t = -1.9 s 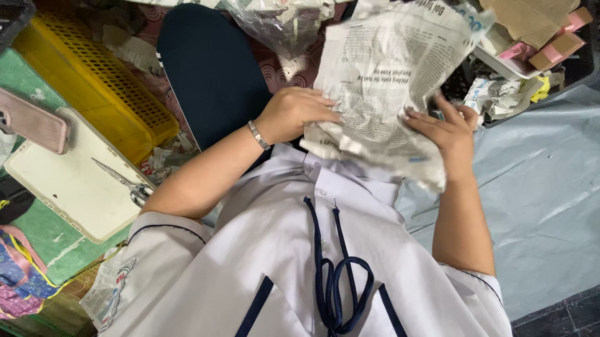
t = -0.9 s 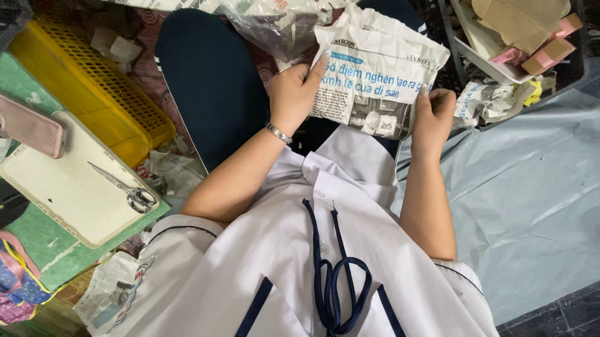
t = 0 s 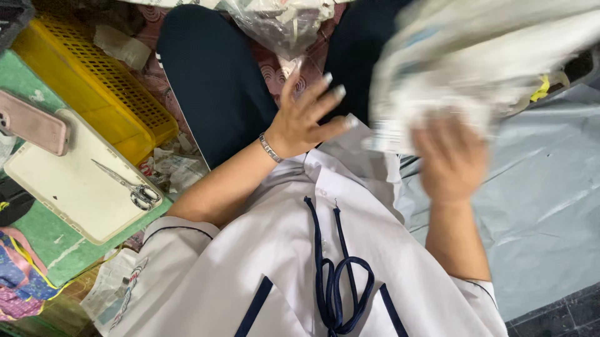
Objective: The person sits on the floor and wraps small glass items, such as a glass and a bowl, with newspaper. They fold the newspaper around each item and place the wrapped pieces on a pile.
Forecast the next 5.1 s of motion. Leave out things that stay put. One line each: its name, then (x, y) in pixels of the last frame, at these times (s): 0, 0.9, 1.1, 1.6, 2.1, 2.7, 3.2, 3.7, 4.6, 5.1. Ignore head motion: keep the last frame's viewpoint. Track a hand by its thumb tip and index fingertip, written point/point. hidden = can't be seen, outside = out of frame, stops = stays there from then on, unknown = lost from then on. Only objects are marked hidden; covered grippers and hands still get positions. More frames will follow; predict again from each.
newspaper sheet with blue headline: (450, 75) (394, 94) (392, 90) (390, 89) (398, 86) (393, 83) (396, 69) (384, 75) outside hidden
left hand: (346, 121)/(358, 120) (351, 119)/(346, 118) (353, 92)/(346, 106) (363, 83)/(346, 50) (337, 128)/(376, 122) (360, 113)/(381, 110) (377, 45)/(361, 66) (369, 51)/(348, 31) outside outside
right hand: (427, 140)/(420, 130) (415, 137)/(410, 119) (427, 97)/(430, 93) (423, 86)/(432, 77) (375, 136)/(374, 126) (418, 122)/(401, 103) (419, 71)/(419, 70) (401, 68)/(424, 58) outside outside

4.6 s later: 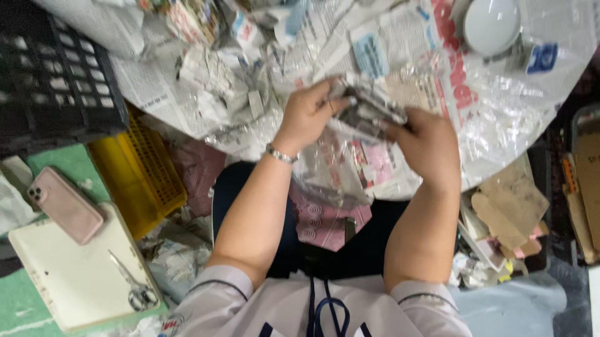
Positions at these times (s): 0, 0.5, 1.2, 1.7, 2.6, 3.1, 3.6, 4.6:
newspaper sheet with blue headline: (367, 108) hidden hidden hidden (389, 82) (345, 111) (318, 258) (346, 268)
left hand: (345, 105)/(339, 85) (263, 57)/(289, 56) (248, 57)/(260, 47) (264, 52)/(238, 32) (341, 112)/(346, 92) (337, 114)/(340, 69) (212, 66)/(238, 50) (242, 68)/(260, 56)
right hand: (386, 125)/(400, 126) (404, 101)/(458, 51) (324, 32)/outside outside (376, 110)/(433, 71) (355, 136)/(379, 110) (350, 253)/(347, 237) (357, 247)/(335, 242)

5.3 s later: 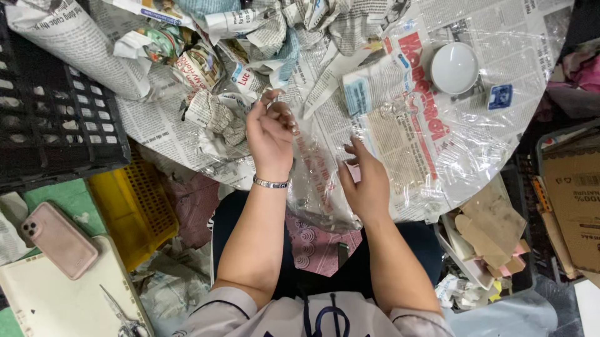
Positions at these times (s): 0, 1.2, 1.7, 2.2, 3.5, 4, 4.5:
left hand: (257, 104)/(274, 95) (334, 142)/(325, 114) (326, 139)/(313, 113) (338, 148)/(325, 121) (334, 141)/(319, 118) (335, 149)/(320, 126) (320, 118)/(312, 108)
right hand: (340, 163)/(355, 132) (312, 188)/(324, 153) (314, 187)/(324, 151) (311, 187)/(318, 156) (311, 185)/(319, 156) (312, 186)/(319, 157) (354, 134)/(360, 108)

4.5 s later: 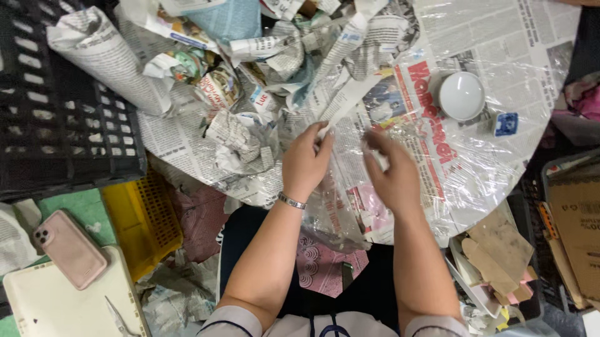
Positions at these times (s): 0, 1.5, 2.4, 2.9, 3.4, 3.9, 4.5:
small folded newspaper piece with blue edge: hidden (357, 168) (371, 159) (365, 148) (370, 148) (371, 140) (362, 126)
left hand: (331, 139)/(324, 129) (338, 142)/(359, 141) (359, 158)/(352, 157) (354, 150)/(348, 149) (361, 155)/(359, 150) (358, 150)/(355, 150) (355, 137)/(353, 135)
right hand: (364, 156)/(370, 131) (394, 184)/(386, 188) (385, 162)/(384, 161) (387, 159)/(389, 155) (382, 159)/(382, 158) (383, 153)/(382, 152) (402, 147)/(424, 116)

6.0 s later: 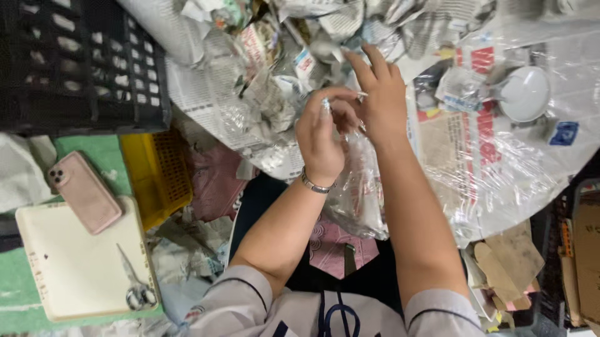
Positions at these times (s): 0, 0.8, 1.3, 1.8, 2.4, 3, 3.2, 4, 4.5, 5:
newspaper sheet with blue panel and red headline: (317, 61) (313, 50) (352, 71) (400, 116) (446, 152) (424, 137) (430, 122) (492, 187) (463, 207) (444, 174)
small white bowl: hidden hidden hidden hidden (433, 129) (389, 96) (359, 79) (360, 101) (368, 101) (368, 101)
left hand: (325, 102)/(351, 92) (329, 74)/(347, 77) (335, 71)/(333, 59) (364, 84)/(356, 69) (391, 120)/(389, 135) (368, 93)/(370, 88) (348, 84)/(341, 73) (356, 113)/(324, 85) (419, 169)/(425, 96) (417, 141)/(419, 120)
right hand: (354, 98)/(355, 54) (346, 66)/(342, 45) (381, 75)/(375, 64) (417, 138)/(417, 128) (442, 169)/(455, 167) (439, 151)/(440, 141) (471, 143)/(468, 138) (567, 187)/(562, 164) (549, 170)/(517, 143) (479, 171)/(490, 128)

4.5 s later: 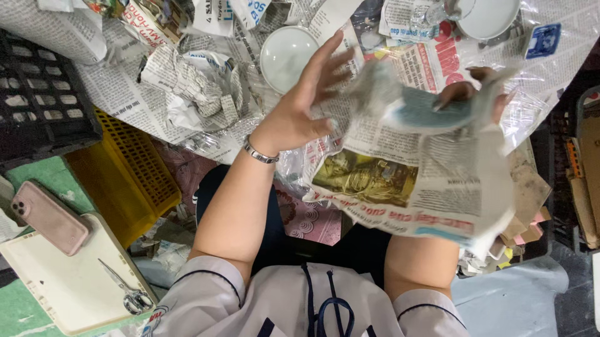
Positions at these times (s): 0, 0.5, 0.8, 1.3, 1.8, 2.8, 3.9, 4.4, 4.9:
newspaper sheet with blue panel and red headline: (412, 159) (378, 127) (350, 125) (359, 126) (351, 119) (384, 109) (397, 99) (396, 106) (399, 108)
left hand: (346, 127)/(337, 39) (354, 95)/(349, 70) (313, 60)/(306, 53) (349, 96)/(329, 86) (338, 131)/(357, 108) (346, 111)/(332, 107) (347, 101)/(336, 117) (344, 137)/(334, 111) (365, 127)/(369, 95)
right hand: (509, 98)/(472, 74) (426, 116)/(443, 62) (387, 112)/(449, 58) (405, 123)/(431, 84) (401, 133)/(389, 122) (425, 132)/(430, 132) (438, 108)/(449, 116) (443, 115)/(464, 99) (357, 139)/(380, 103)

